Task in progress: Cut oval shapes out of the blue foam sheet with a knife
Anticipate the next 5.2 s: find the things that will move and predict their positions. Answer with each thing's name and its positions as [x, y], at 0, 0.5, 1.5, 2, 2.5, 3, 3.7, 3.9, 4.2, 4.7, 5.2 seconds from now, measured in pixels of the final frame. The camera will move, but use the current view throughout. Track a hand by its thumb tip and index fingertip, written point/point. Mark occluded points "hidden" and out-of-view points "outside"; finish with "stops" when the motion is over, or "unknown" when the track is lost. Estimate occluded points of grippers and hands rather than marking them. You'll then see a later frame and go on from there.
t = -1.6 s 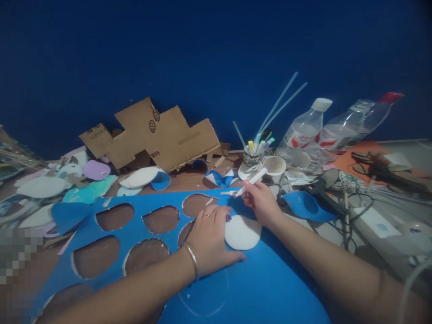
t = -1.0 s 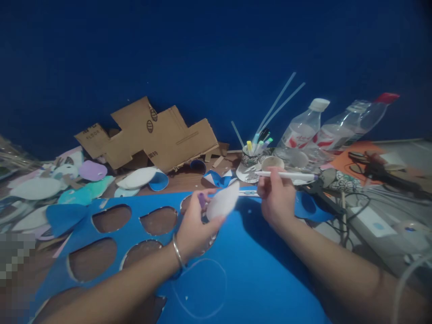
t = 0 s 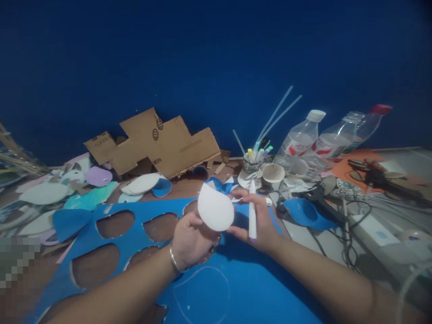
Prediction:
white teardrop-shaped template: [215, 208] [212, 206] [220, 207] [222, 205] [231, 196] [245, 249] stops
white marker with purple end: [252, 219] [252, 215] [256, 220] [255, 217] [268, 203] [268, 237] [273, 234] [268, 237] [267, 234] [267, 227] [277, 222]
left hand: [204, 221]/[220, 195] [207, 208]/[213, 190] [219, 223]/[218, 199] [204, 201]/[199, 205] [209, 207]/[201, 205] [207, 257]/[214, 260] [259, 311]/[253, 280] [257, 308]/[252, 278] [258, 307]/[252, 278] [258, 308]/[253, 278] [265, 319]/[254, 280]
right hand: [230, 230]/[243, 203] [234, 217]/[243, 201] [237, 211]/[243, 208] [238, 209]/[243, 207] [250, 194]/[256, 191] [255, 234]/[252, 230] [261, 228]/[256, 224] [257, 233]/[253, 230] [255, 231]/[255, 229] [260, 221]/[256, 218] [265, 216]/[258, 210]

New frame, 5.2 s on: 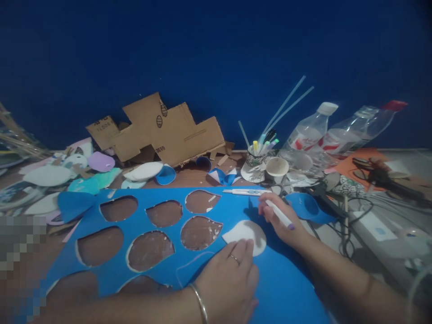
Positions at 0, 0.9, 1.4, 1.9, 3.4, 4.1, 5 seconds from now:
white teardrop-shaped template: [246, 237] [246, 235] [239, 238] [238, 240] [239, 239] stops
white marker with purple end: [278, 213] [270, 206] [236, 211] [236, 213] [238, 212] [239, 209] [239, 208]
right hand: [267, 206]/[260, 202] [251, 210]/[255, 214] [224, 217]/[231, 224] [224, 219]/[231, 227] [227, 216]/[234, 225] [228, 214]/[237, 222] [230, 213]/[239, 221]

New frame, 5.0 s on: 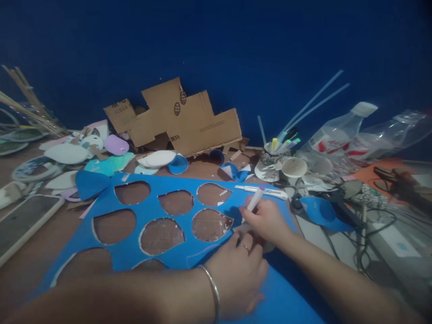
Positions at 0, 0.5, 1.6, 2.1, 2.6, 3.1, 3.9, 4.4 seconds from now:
white marker with purple end: [252, 204] [251, 205] [252, 206] [258, 198] [264, 195] [271, 198] [283, 204] [298, 215]
right hand: [242, 208]/[251, 217] [239, 210]/[247, 220] [242, 208]/[250, 218] [248, 204]/[254, 212] [254, 200]/[259, 210] [258, 202]/[264, 213] [269, 204]/[274, 218] [279, 212]/[284, 226]

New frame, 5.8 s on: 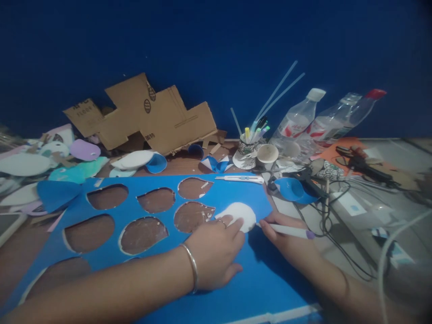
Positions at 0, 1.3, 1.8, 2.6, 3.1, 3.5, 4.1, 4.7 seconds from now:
white marker with purple end: [285, 230] [239, 256] [241, 255] [249, 260] [256, 263] [262, 266] [278, 258] [286, 238]
left hand: [243, 270]/[241, 239] [216, 221]/[236, 222] [216, 223]/[237, 224] [216, 225]/[241, 223] stops
right hand: [263, 222]/[267, 232] [229, 239]/[227, 239] [229, 237]/[230, 242] [237, 244]/[239, 252] [244, 246]/[243, 252] [248, 249]/[248, 254] [259, 246]/[259, 249] [265, 232]/[268, 239]

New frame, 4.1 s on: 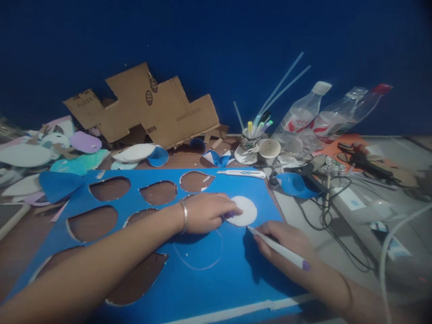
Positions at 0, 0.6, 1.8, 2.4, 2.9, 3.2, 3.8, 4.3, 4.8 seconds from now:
white teardrop-shaped template: [242, 211] [242, 211] [242, 211] [242, 211] [241, 211] [241, 212] [237, 211] [231, 220] [231, 220]
white marker with purple end: [278, 248] [287, 230] [288, 211] [267, 187] [275, 194] [286, 209] [250, 185] [211, 194] [210, 196]
left hand: [217, 217]/[241, 217] [218, 218]/[242, 217] [220, 220]/[240, 221] [223, 231]/[239, 223] [222, 232]/[238, 224] [222, 231]/[242, 219] [255, 248]/[252, 239] [255, 249]/[251, 241] [258, 248]/[252, 239]
right hand: [259, 237]/[259, 241] [266, 224]/[268, 231] [268, 208]/[272, 213] [252, 189]/[256, 193] [259, 196]/[264, 200] [267, 207]/[271, 214] [237, 193]/[237, 192] [209, 208]/[213, 210] [207, 210]/[210, 210]

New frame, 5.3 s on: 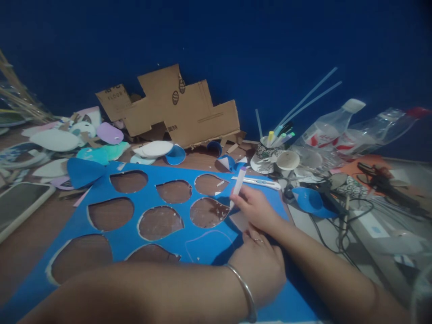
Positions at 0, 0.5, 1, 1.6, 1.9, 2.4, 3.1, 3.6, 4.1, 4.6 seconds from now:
white teardrop-shaped template: [244, 223] [244, 224] [245, 224] [248, 221] [251, 221] [251, 219] [245, 199] [225, 190] hidden hidden
white marker with purple end: [238, 187] [236, 193] [237, 192] [247, 188] [252, 187] [285, 181] [306, 189] [289, 201] [261, 229] [259, 222]
left hand: [273, 261]/[266, 245] [271, 258]/[265, 249] [272, 258]/[266, 248] [269, 258]/[264, 243] [268, 258]/[265, 243] [268, 258]/[263, 242] [237, 207]/[241, 198] [221, 186]/[221, 181] [234, 190]/[227, 188] [235, 190]/[228, 188]
right hand: [230, 196]/[230, 199] [230, 202]/[230, 204] [230, 200]/[235, 207] [240, 195]/[244, 202] [246, 191]/[251, 201] [272, 183]/[271, 189] [293, 187]/[287, 192] [277, 195]/[271, 194] [249, 223]/[251, 229] [246, 218]/[249, 225]

